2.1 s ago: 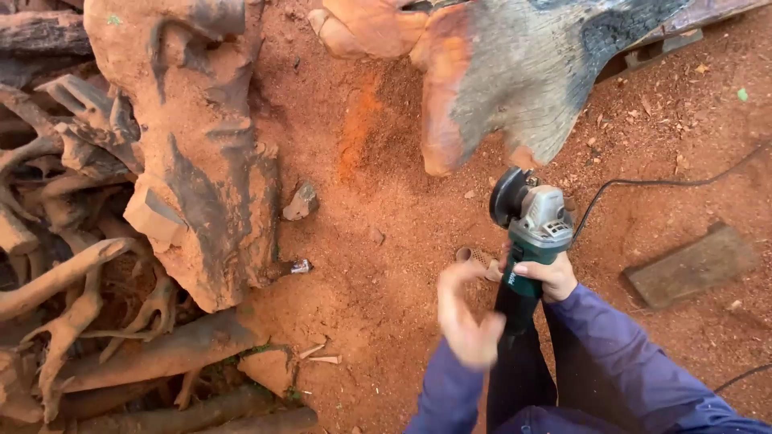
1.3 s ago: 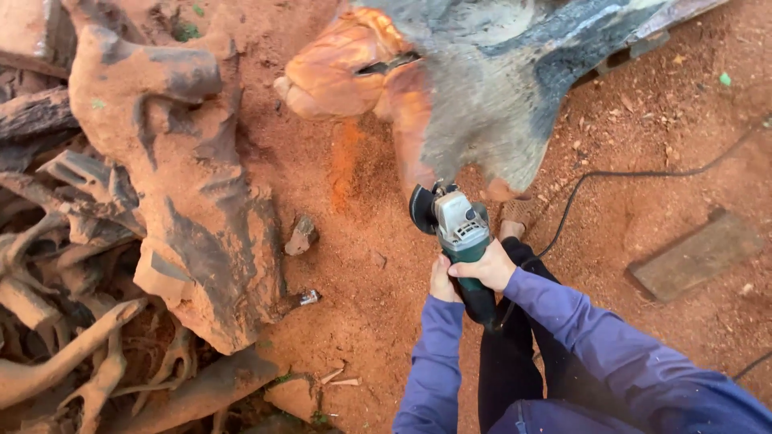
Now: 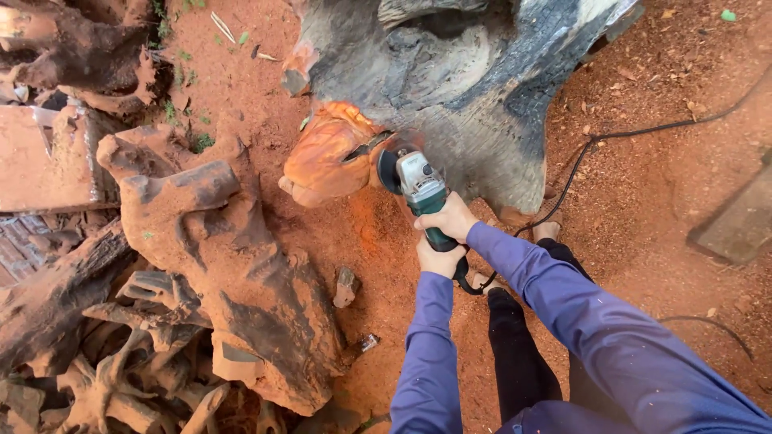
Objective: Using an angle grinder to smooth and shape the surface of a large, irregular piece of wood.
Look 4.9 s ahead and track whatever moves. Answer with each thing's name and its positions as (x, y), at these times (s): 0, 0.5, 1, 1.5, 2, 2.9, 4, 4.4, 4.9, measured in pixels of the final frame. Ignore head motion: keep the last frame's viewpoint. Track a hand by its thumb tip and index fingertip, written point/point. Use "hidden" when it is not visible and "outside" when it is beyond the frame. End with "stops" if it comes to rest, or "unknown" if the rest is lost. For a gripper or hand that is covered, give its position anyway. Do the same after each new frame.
green angle grinder: (425, 195) (421, 179) (428, 181) (421, 197) (428, 192) (428, 203) (417, 221) (435, 200) (437, 209)
left hand: (465, 244)/(443, 228) (461, 227)/(444, 211) (466, 233)/(448, 218) (463, 243)/(447, 229) (470, 241)/(450, 225) (469, 249)/(451, 236) (463, 263)/(445, 252) (473, 252)/(457, 238) (478, 258)/(459, 242)
right hand: (409, 223)/(418, 208) (404, 204)/(414, 190) (409, 206)/(421, 191) (406, 224)/(414, 209) (414, 220)/(421, 204) (416, 230)/(422, 213) (410, 249)/(415, 232) (421, 229)/(426, 207) (425, 239)/(430, 216)

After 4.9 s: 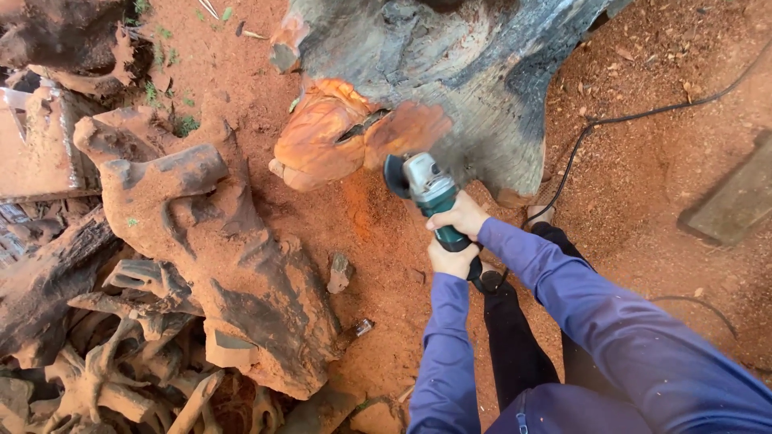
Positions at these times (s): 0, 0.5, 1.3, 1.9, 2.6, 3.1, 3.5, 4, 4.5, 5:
green angle grinder: (435, 197) (447, 184) (446, 200) (448, 178) (482, 181) (430, 217) (467, 194) (480, 191) (439, 229) (467, 178)
left hand: (478, 246)/(458, 230) (484, 237)/(463, 221) (481, 252)/(458, 237) (490, 230)/(471, 217) (509, 239)/(488, 222) (466, 265)/(448, 251) (503, 249)/(484, 234) (507, 252)/(484, 237) (477, 273)/(459, 261) (508, 229)/(485, 213)
right hand: (424, 227)/(428, 203) (429, 213)/(435, 193) (431, 234)/(436, 213) (437, 205)/(441, 191) (458, 220)/(463, 194) (416, 256)/(419, 236) (450, 234)/(453, 213) (461, 230)/(463, 205) (431, 268)/(430, 242) (452, 215)/(455, 191)

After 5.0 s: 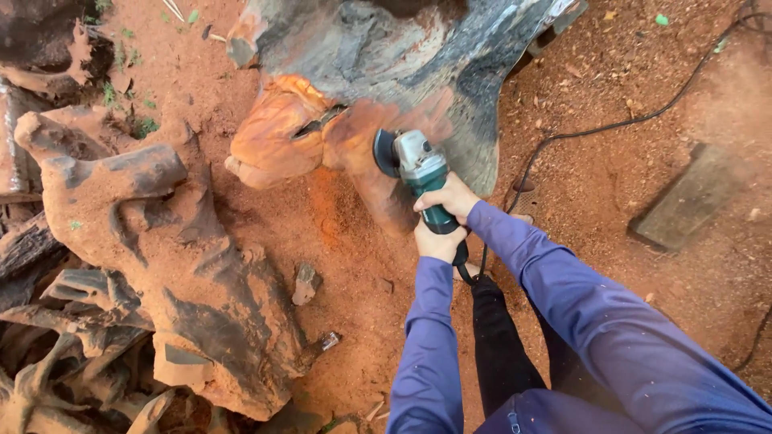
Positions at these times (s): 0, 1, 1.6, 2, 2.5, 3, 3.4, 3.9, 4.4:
green angle grinder: (425, 175) (415, 190) (414, 198) (444, 186) (410, 225) (393, 233) (426, 195) (453, 188) (417, 222)
left hand: (465, 226)/(443, 211) (449, 243)/(429, 230) (450, 250)/(431, 237) (462, 245)/(442, 232) (437, 274)/(417, 262) (432, 274)/(410, 265) (459, 248)/(437, 235) (473, 240)/(448, 227) (440, 271)/(420, 258)
right hand: (410, 210)/(414, 188) (400, 226)/(402, 206) (400, 237)/(404, 213) (421, 221)/(424, 195) (396, 264)/(394, 238) (387, 267)/(384, 243) (413, 233)/(413, 210) (431, 225)/(431, 196) (406, 259)/(402, 234)

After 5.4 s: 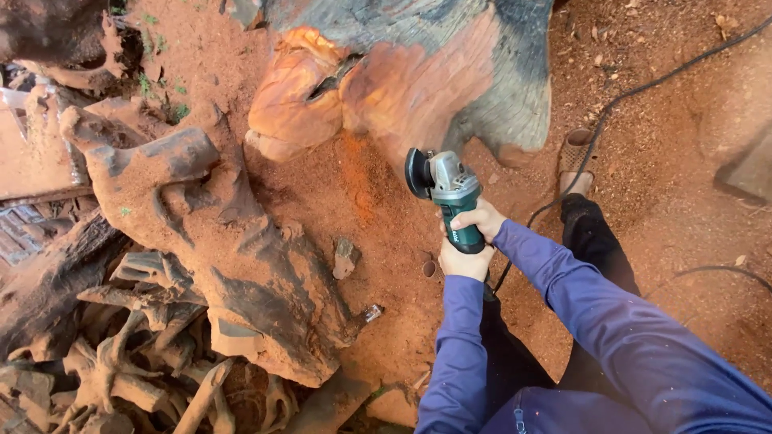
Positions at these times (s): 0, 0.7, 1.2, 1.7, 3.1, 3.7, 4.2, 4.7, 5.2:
green angle grinder: (455, 197) (444, 212) (437, 217) (440, 214) (471, 165) (477, 173) (467, 198) (482, 176) (478, 192)
left hand: (489, 244)/(462, 233) (477, 259)/(454, 247) (476, 263)/(450, 250) (487, 263)/(462, 248) (506, 216)/(473, 198) (503, 226)/(474, 211) (500, 247)/(473, 232) (505, 227)/(477, 214) (521, 233)/(481, 224)
right hand: (446, 237)/(438, 208) (431, 252)/(428, 223) (430, 258)/(425, 232) (425, 250)/(427, 224) (453, 208)/(454, 180) (467, 208)/(458, 193) (455, 238)/(449, 208) (471, 211)/(461, 193) (477, 229)/(462, 209)

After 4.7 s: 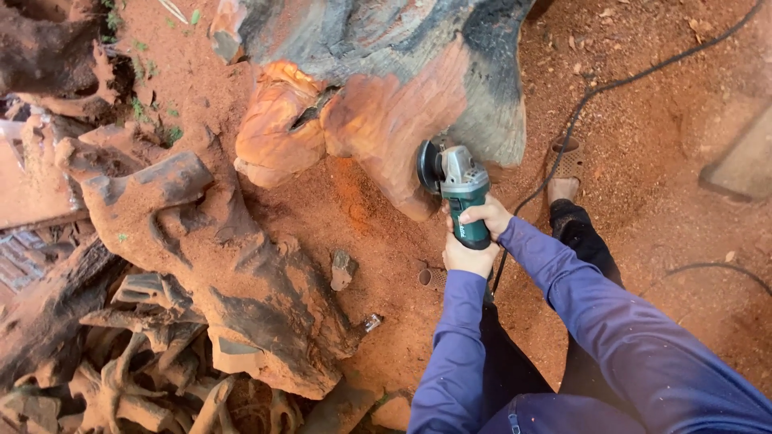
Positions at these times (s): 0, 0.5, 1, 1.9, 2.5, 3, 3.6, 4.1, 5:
green angle grinder: (464, 192) (463, 206) (459, 218) (449, 223) (455, 222) (466, 209) (477, 240) (477, 141) (450, 124)
left hand: (489, 241)/(462, 228) (504, 246)/(467, 237) (493, 262)/(467, 253) (484, 265)/(459, 255) (499, 258)/(465, 247) (501, 253)/(474, 245) (531, 286)/(504, 272) (553, 181)/(522, 170) (539, 158)/(509, 151)
right hand: (455, 226)/(446, 209) (463, 243)/(449, 223) (461, 250)/(445, 237) (447, 264)/(435, 236) (456, 264)/(444, 234) (468, 238)/(449, 229) (468, 281)/(462, 251) (476, 176)/(480, 157) (445, 164)/(449, 144)

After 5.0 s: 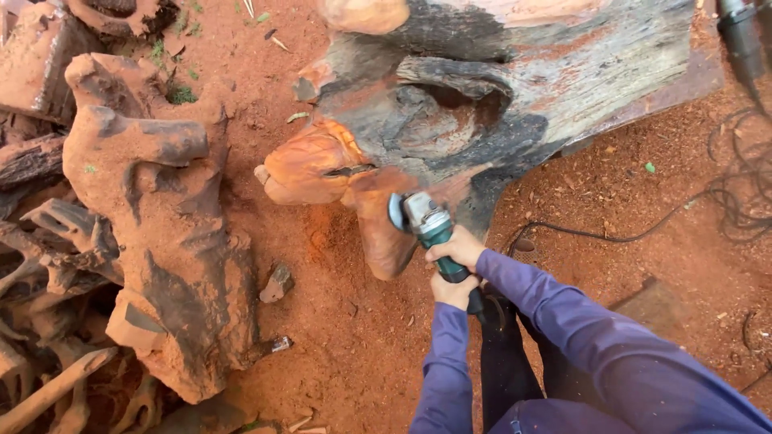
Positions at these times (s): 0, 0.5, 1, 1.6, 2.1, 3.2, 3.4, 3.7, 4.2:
green angle grinder: (434, 230) (444, 212) (417, 203) (419, 209) (434, 208) (448, 216) (468, 207) (499, 196) (533, 185)
left hand: (481, 280)/(463, 265) (482, 266)/(464, 249) (462, 252)/(445, 239) (461, 263)/(443, 248) (471, 267)/(456, 254) (493, 265)/(471, 249) (507, 265)/(487, 250) (541, 255)/(519, 241) (580, 244)/(556, 233)
right hand: (422, 259)/(429, 246) (423, 241)/(430, 233) (396, 228)/(407, 215) (399, 239)/(408, 221) (417, 235)/(423, 225) (438, 242)/(443, 234) (457, 235)/(460, 227) (489, 225)/(490, 220) (531, 214)/(531, 210)

